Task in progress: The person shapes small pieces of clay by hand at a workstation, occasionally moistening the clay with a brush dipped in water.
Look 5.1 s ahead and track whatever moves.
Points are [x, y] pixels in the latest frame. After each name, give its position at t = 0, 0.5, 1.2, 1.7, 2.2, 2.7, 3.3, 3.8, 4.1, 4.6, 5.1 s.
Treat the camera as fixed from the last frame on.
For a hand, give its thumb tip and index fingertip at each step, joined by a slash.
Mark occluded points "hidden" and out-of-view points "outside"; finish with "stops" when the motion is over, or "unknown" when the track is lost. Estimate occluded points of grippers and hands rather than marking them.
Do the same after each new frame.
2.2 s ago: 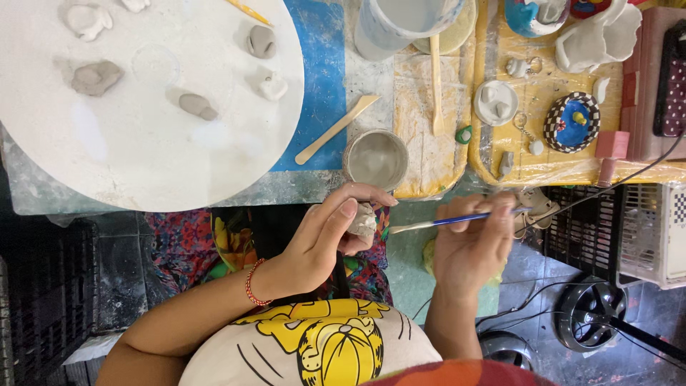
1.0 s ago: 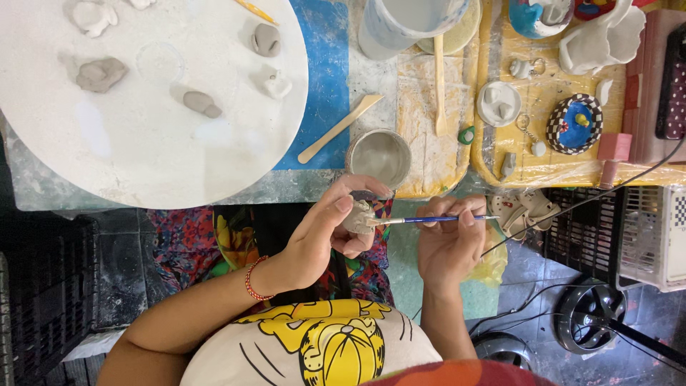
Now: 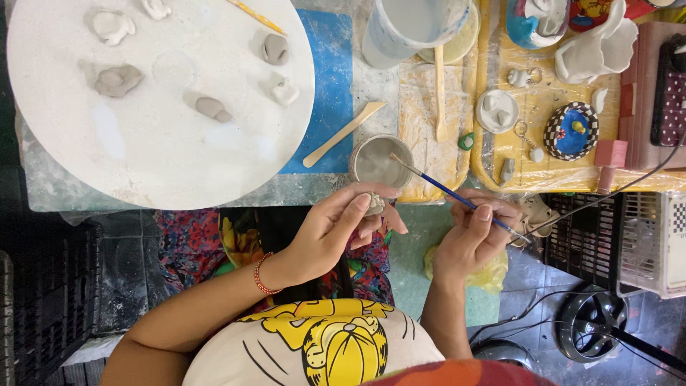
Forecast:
grey clay lump: [372, 204] [372, 209] [367, 209] [373, 228] [382, 223] [386, 219] [384, 211] [374, 205] [382, 216] [390, 216] [403, 211]
blue-handled paintbrush: [461, 199] [444, 194] [397, 167] stops
left hand: [365, 200]/[395, 196] [358, 200]/[396, 193] [361, 224]/[387, 194] [376, 245]/[397, 227] [381, 236]/[401, 206] [380, 219]/[394, 200] [374, 217]/[397, 181] [382, 225]/[395, 179] [385, 234]/[397, 209] [380, 245]/[383, 230] [388, 239]/[417, 222]
right hand: [491, 209]/[489, 206] [464, 212]/[468, 204] [384, 205]/[384, 173] [384, 244]/[419, 210] [387, 232]/[401, 223] [390, 231]/[414, 206] [390, 216]/[403, 213] [383, 223]/[386, 210] [427, 223]/[426, 195] [395, 230]/[388, 202] [408, 225]/[413, 190]

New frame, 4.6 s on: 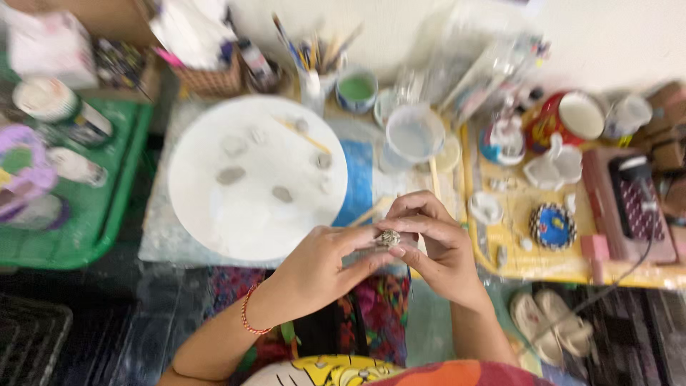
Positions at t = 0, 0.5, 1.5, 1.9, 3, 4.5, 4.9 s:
grey clay lump: [388, 238] [393, 222] [400, 193] [402, 191] [424, 199] [414, 225] [417, 228]
left hand: [381, 261]/[383, 250] [384, 240]/[405, 233] [397, 201]/[417, 184] [394, 194]/[433, 183] [410, 204]/[458, 173] [407, 247]/[414, 234] [409, 253]/[426, 243]
right hand: [392, 250]/[386, 226] [398, 234]/[398, 205] [450, 207]/[425, 159] [459, 234]/[475, 166] [398, 206]/[426, 197] [396, 233]/[410, 224] [419, 243]/[415, 233]

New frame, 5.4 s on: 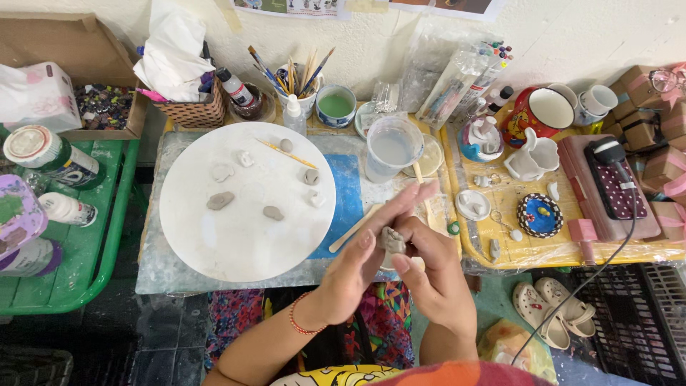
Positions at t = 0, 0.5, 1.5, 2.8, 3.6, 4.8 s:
left hand: [367, 230]/[413, 186] [342, 234]/[391, 175] [364, 224]/[362, 172] [362, 243]/[383, 186] [369, 239]/[399, 180] [379, 258]/[396, 229]
right hand: [396, 255]/[398, 248] [384, 250]/[393, 242] [389, 261]/[384, 234] [386, 249]/[385, 240] [408, 238]/[390, 241] [396, 255]/[399, 230]

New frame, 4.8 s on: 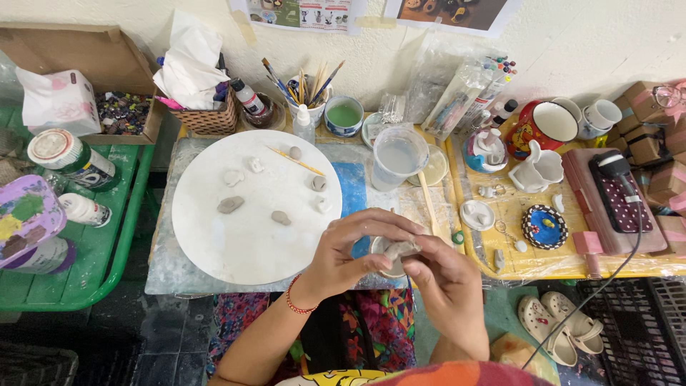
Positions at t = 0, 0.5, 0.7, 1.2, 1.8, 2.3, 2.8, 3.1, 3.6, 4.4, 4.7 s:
grey clay lump: [399, 252] [386, 246] [387, 246] [392, 257] [394, 262] [413, 248] [404, 237] [412, 233] [425, 226] [372, 238] hidden
left hand: [390, 266]/[406, 238] [388, 249]/[385, 240] [386, 252]/[389, 243] [387, 281]/[399, 249] [396, 267]/[406, 255] [413, 256]/[419, 238] [396, 241]/[401, 238] [395, 240]/[397, 244] [397, 254]/[419, 206] [355, 196]/[397, 177] [317, 205]/[372, 164]
right hand: [405, 266]/[408, 241] [379, 274]/[401, 239] [385, 261]/[392, 241] [398, 262]/[392, 252] [396, 270]/[407, 255] [427, 250]/[414, 258] [394, 253]/[415, 227] [408, 241]/[430, 226] [415, 233]/[429, 214] [376, 271]/[393, 195] [311, 267]/[314, 192]

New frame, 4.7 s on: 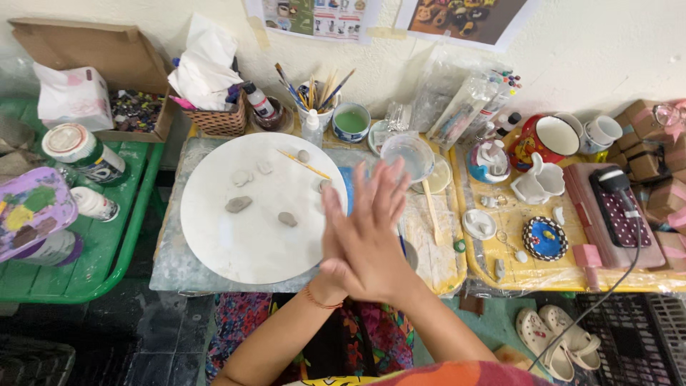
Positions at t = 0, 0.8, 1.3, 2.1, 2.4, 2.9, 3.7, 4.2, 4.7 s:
left hand: [327, 207]/[379, 170] [336, 252]/[357, 183] [336, 205]/[366, 171] [371, 298]/[355, 206] [320, 250]/[347, 181] [349, 227]/[388, 203] [301, 304]/[316, 192] [352, 296]/[356, 190] [356, 208]/[464, 229]
right hand: [320, 266]/[324, 194] [322, 263]/[323, 202] [304, 297]/[285, 246] [357, 295]/[409, 222] [348, 350]/[391, 236] [338, 354]/[393, 248] [342, 308]/[405, 232] [351, 299]/[405, 237] [371, 346]/[399, 235]

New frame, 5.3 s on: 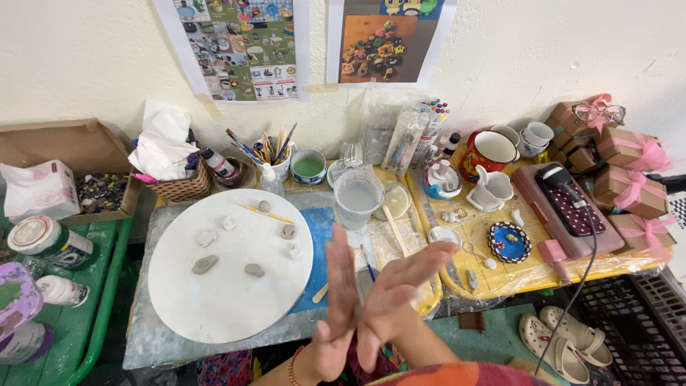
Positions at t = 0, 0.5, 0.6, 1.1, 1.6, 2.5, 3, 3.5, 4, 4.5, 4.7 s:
grey clay lump: hidden hidden hidden hidden hidden [321, 299] [346, 285] [344, 288] [343, 291] stops
left hand: [313, 317]/[337, 240] [294, 298]/[321, 241] [277, 309]/[295, 237] [285, 291]/[297, 229] [275, 260]/[321, 222] [290, 230]/[348, 212] [349, 293]/[362, 292] [350, 301]/[354, 297] [352, 304]/[349, 292] stops
right hand: [360, 349]/[381, 250] [317, 337]/[334, 247] [284, 318]/[298, 239] [303, 297]/[324, 230] [254, 337]/[255, 243] [331, 315]/[331, 281] [342, 300]/[346, 270] [340, 301]/[336, 280] [341, 298]/[338, 281] [350, 297]/[339, 266] [350, 289]/[349, 271]

